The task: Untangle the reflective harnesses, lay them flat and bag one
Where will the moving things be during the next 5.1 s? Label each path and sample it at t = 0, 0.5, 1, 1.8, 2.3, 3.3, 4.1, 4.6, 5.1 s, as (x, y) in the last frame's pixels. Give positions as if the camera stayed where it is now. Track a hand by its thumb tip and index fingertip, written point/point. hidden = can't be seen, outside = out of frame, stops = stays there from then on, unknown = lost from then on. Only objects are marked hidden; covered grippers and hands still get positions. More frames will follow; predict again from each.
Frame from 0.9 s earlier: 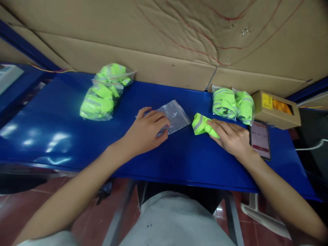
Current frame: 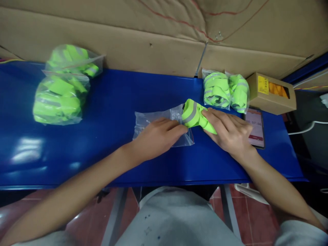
folded neon reflective harness: (197, 117) (193, 133) (186, 136) (184, 137) (181, 133) (174, 138) (166, 131) (161, 130) (168, 130)
clear zip bag: (163, 128) (160, 131) (157, 133) (161, 134) (167, 132) (167, 137) (165, 133) (165, 132) (174, 132)
left hand: (181, 132)/(184, 133) (180, 133)/(185, 133) (188, 152)/(189, 124) (193, 156)/(191, 124) (201, 154)/(194, 126) (190, 159)/(191, 132) (193, 148)/(191, 126) (192, 153)/(192, 133) (205, 160)/(201, 136)
right hand: (205, 125)/(201, 112) (199, 136)/(192, 132) (191, 139)/(191, 138) (191, 150)/(186, 139) (200, 145)/(193, 140) (200, 155)/(194, 148) (205, 148)/(192, 143) (194, 156)/(179, 149) (201, 158)/(187, 151)

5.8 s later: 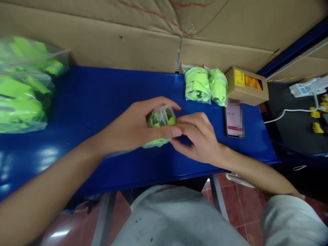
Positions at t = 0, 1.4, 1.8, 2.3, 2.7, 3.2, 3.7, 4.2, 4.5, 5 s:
folded neon reflective harness: (151, 130) (157, 158) (162, 147) (169, 143) (162, 163) (172, 148) (172, 153) (170, 154) (170, 154) (168, 164)
clear zip bag: (151, 130) (158, 154) (163, 143) (170, 140) (161, 160) (172, 146) (172, 150) (170, 151) (170, 151) (169, 161)
left hand: (182, 132)/(179, 113) (176, 128)/(179, 129) (168, 120)/(173, 120) (168, 118)/(169, 117) (167, 116)/(166, 131) (169, 122)/(169, 127) (172, 129)/(174, 128) (170, 128)/(165, 125) (169, 126)/(167, 121) (173, 138)/(170, 143)
right hand: (172, 142)/(168, 132) (174, 149)/(166, 120) (181, 134)/(176, 111) (181, 132)/(186, 124) (183, 125)/(193, 134) (182, 127)/(188, 130) (181, 137)/(177, 133) (182, 131)/(179, 127) (182, 130)/(187, 134) (181, 141)/(185, 142)

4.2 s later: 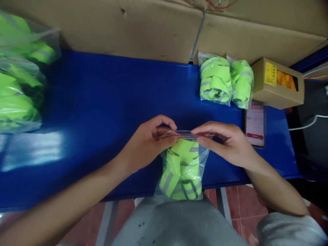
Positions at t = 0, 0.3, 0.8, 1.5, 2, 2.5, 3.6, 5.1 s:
folded neon reflective harness: (181, 169) (181, 168) (179, 180) (176, 182) (175, 179) (176, 180) (184, 175) (174, 183)
clear zip bag: (181, 166) (181, 165) (179, 177) (177, 179) (176, 177) (177, 178) (185, 173) (175, 179)
left hand: (181, 137)/(175, 132) (181, 135)/(178, 126) (185, 149)/(181, 154) (183, 150)/(179, 158) (184, 149)/(181, 156) (187, 151)/(184, 158) (184, 149)/(181, 155) (175, 150)/(170, 154)
right hand: (196, 142)/(193, 136) (196, 140)/(201, 144) (195, 154)/(197, 153) (196, 153)/(198, 155) (191, 150)/(193, 153) (189, 156)/(192, 156) (193, 155)/(197, 153) (184, 150)/(190, 151)

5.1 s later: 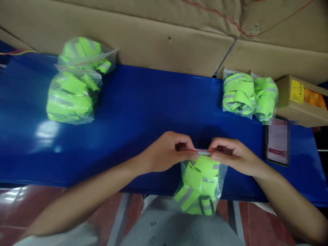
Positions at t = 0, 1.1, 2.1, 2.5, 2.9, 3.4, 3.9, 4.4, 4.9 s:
folded neon reflective harness: (199, 184) (211, 153) (200, 112) (205, 103) (214, 92) stops
clear zip bag: (200, 181) (210, 150) (199, 116) (205, 105) (214, 95) stops
tangled neon reflective harness: (73, 97) (73, 97) (73, 97) (73, 97) (73, 97) (73, 97) (73, 97) (73, 97) (85, 96)
clear zip bag: (74, 95) (74, 95) (74, 95) (74, 95) (74, 95) (74, 95) (74, 95) (74, 95) (87, 94)
left hand: (200, 154)/(193, 158) (203, 162)/(204, 136) (189, 134)/(198, 124) (208, 128)/(205, 113) (214, 115)/(214, 102) (217, 114)/(218, 96) (215, 112)/(217, 96) (137, 82)/(111, 47) (105, 84)/(67, 64)
right hand: (208, 155)/(210, 157) (242, 143)/(239, 140) (212, 144)/(212, 134) (216, 135)/(216, 121) (217, 136)/(216, 123) (216, 136)/(214, 126) (214, 136)/(211, 128) stops

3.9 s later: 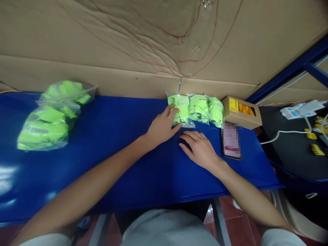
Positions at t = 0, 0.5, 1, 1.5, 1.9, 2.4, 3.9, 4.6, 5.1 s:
tangled neon reflective harness: (46, 127) (46, 127) (48, 125) (116, 142) (147, 144) (148, 148) (144, 140) stops
clear zip bag: (47, 126) (47, 126) (50, 123) (120, 140) (151, 143) (152, 146) (147, 142) stops
left hand: (180, 124)/(179, 112) (110, 109)/(90, 88) (83, 113)/(50, 100) (134, 145)/(119, 118) (146, 146)/(140, 114) (140, 136)/(145, 131) (160, 150)/(152, 154) (165, 163)/(156, 159) (158, 153)/(158, 158)
right hand: (181, 143)/(180, 137) (181, 145)/(180, 138) (181, 143)/(180, 138) (180, 143)/(179, 139) (164, 139)/(164, 140) (168, 142)/(167, 141) (164, 149)/(165, 151) (162, 157)/(162, 161) (163, 157)/(167, 161)

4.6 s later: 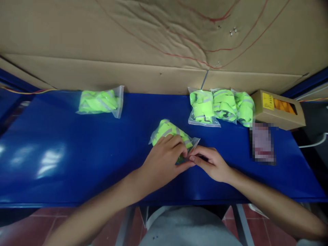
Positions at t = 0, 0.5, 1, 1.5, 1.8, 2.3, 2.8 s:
tangled neon reflective harness: (171, 139) (170, 138) (169, 137) (172, 141) (171, 144) (179, 140) (184, 134)
clear zip bag: (174, 141) (174, 140) (174, 139) (176, 143) (175, 146) (184, 142) (187, 135)
left hand: (192, 163)/(183, 158) (187, 153)/(186, 158) (172, 134)/(170, 140) (193, 158)/(194, 160) (195, 162)/(200, 164) (163, 110)/(163, 108) (178, 124)/(177, 116)
right hand: (190, 157)/(189, 161) (190, 157)/(195, 161) (198, 151)/(204, 156) (191, 155)/(195, 159) (186, 155)/(194, 161) (192, 147)/(200, 151) (194, 141)/(192, 132)

